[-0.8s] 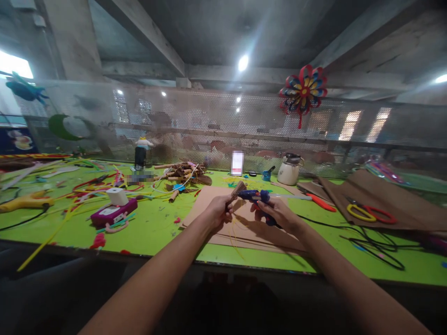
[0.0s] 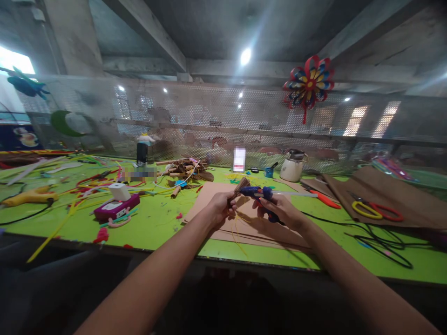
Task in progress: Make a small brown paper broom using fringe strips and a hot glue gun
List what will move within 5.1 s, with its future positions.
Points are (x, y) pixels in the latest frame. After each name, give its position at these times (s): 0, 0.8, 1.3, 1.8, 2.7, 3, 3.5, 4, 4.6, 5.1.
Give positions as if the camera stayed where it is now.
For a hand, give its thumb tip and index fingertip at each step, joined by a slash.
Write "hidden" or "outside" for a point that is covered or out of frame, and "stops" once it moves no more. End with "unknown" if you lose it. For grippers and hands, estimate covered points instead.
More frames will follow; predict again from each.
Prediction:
blue hot glue gun: (259, 194) (261, 193) (260, 192) (260, 193) (259, 195) (261, 193) (259, 195) (259, 196) (281, 181) hidden
right hand: (260, 200)/(256, 208) (262, 199)/(257, 207) (262, 199)/(257, 207) (262, 200)/(260, 208) (259, 202)/(259, 211) (262, 200)/(261, 209) (260, 203)/(259, 210) (261, 202)/(259, 210) (277, 184)/(274, 191) unknown

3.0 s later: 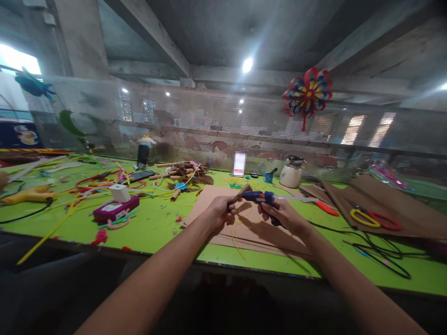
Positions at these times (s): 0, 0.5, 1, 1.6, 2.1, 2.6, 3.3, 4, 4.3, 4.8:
brown paper broom: (239, 195) (240, 195) (240, 196) (237, 193) (236, 188) (231, 189) (237, 195) (245, 192) stops
blue hot glue gun: (261, 198) (260, 200) (261, 200) (290, 185) hidden hidden (265, 199) (277, 198) stops
left hand: (237, 197)/(241, 202) (237, 199)/(238, 203) (237, 198)/(239, 202) (237, 194)/(239, 198) (234, 192)/(236, 193) (230, 190)/(231, 191) (234, 194)/(236, 199) (242, 197)/(240, 202) (244, 200)/(241, 204) (247, 201)/(243, 206)
right hand: (262, 205)/(261, 214) (260, 208)/(260, 216) (261, 207)/(259, 215) (278, 190)/(274, 196) unknown

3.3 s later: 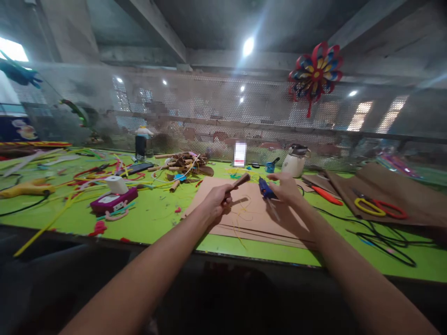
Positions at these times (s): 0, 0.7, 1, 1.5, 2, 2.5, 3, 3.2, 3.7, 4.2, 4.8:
brown paper broom: (236, 185) (244, 182) (244, 183) (246, 182) (242, 182) (244, 184) (244, 182) (246, 186) (247, 190) (249, 189) (250, 184)
blue hot glue gun: (265, 189) (278, 187) stops
left hand: (233, 184)/(235, 189) (242, 187)/(239, 192) (243, 191)/(240, 195) (246, 191)/(243, 196) (242, 190)/(241, 196) (247, 192)/(245, 197) (244, 191)/(241, 196) (245, 191)/(243, 198) (249, 194)/(243, 198) (248, 191)/(249, 199) (244, 190)/(245, 196)
right hand: (264, 180)/(263, 180) (239, 182)/(238, 183) (240, 186)/(238, 186) unknown

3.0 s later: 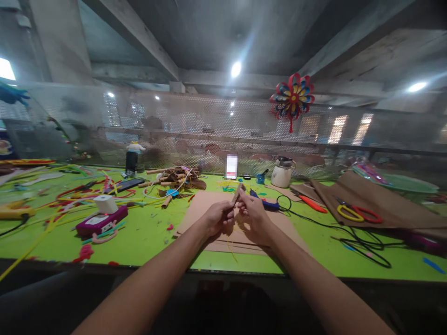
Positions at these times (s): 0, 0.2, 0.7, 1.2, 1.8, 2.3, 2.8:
brown paper broom: (236, 196) (238, 200) (240, 203) (241, 203) (242, 198) (232, 187) (233, 187)
left hand: (236, 205)/(234, 210) (238, 205)/(236, 212) (242, 208)/(236, 212) (240, 205)/(242, 212) (236, 204)/(237, 209) (226, 197)/(229, 202) (226, 197)/(228, 203)
right hand: (239, 192)/(236, 200) (241, 190)/(239, 198) (238, 194)/(237, 196) (250, 188)/(249, 189) (255, 188)/(253, 189) (252, 188)/(251, 187) (265, 181)/(261, 188)

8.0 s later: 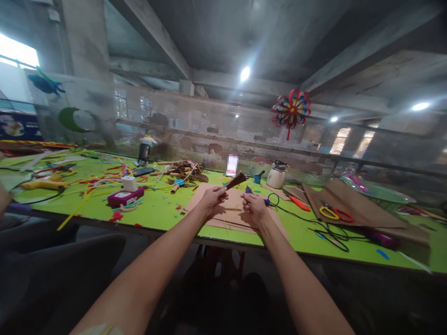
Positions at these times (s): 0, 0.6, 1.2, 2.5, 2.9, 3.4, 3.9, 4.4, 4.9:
brown paper broom: (244, 196) (244, 195) (241, 197) (234, 198) (230, 200) (221, 191) (227, 175) (208, 156) (202, 168)
thin yellow string: (235, 198) (234, 204) (233, 208) (242, 199) (240, 189) (259, 192) (274, 189) (253, 179) (255, 181)
right hand: (243, 193)/(240, 191) (243, 192)/(240, 191) (246, 190)/(244, 189) (244, 191)/(242, 191) (248, 187)/(243, 185) (280, 199)/(280, 201) (304, 201)/(304, 206) (289, 197)/(286, 200) (302, 195)/(300, 200)

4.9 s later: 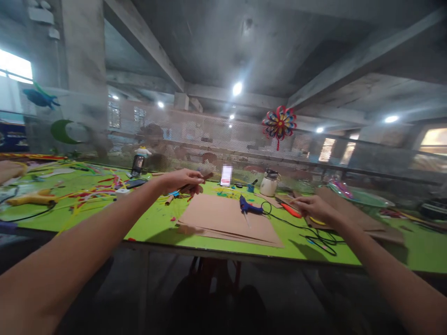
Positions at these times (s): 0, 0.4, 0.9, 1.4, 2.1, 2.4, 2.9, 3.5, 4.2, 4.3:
brown paper broom: (198, 181) (198, 180) (198, 179) (218, 179) (212, 190) (216, 196) (223, 202) (223, 218) (232, 231) (232, 234)
thin yellow string: (248, 191) (249, 190) (234, 198) (219, 205) hidden hidden hidden (218, 233) hidden hidden
left hand: (205, 183)/(202, 186) (204, 182)/(203, 184) (211, 173)/(208, 175) (227, 167)/(230, 172) (221, 190)/(217, 190) (227, 197)/(220, 196) (227, 202)/(224, 198) (179, 209)/(181, 216) (228, 236)/(227, 237) (226, 236)/(225, 237)
right hand: (292, 203)/(290, 208) (298, 202)/(294, 206) (292, 214)/(291, 215) (227, 202)/(225, 195) (214, 219)/(219, 203) (219, 223)/(217, 209) (225, 226)/(220, 217) (231, 236)/(225, 229) (233, 238)/(233, 243) (237, 240)/(237, 241)

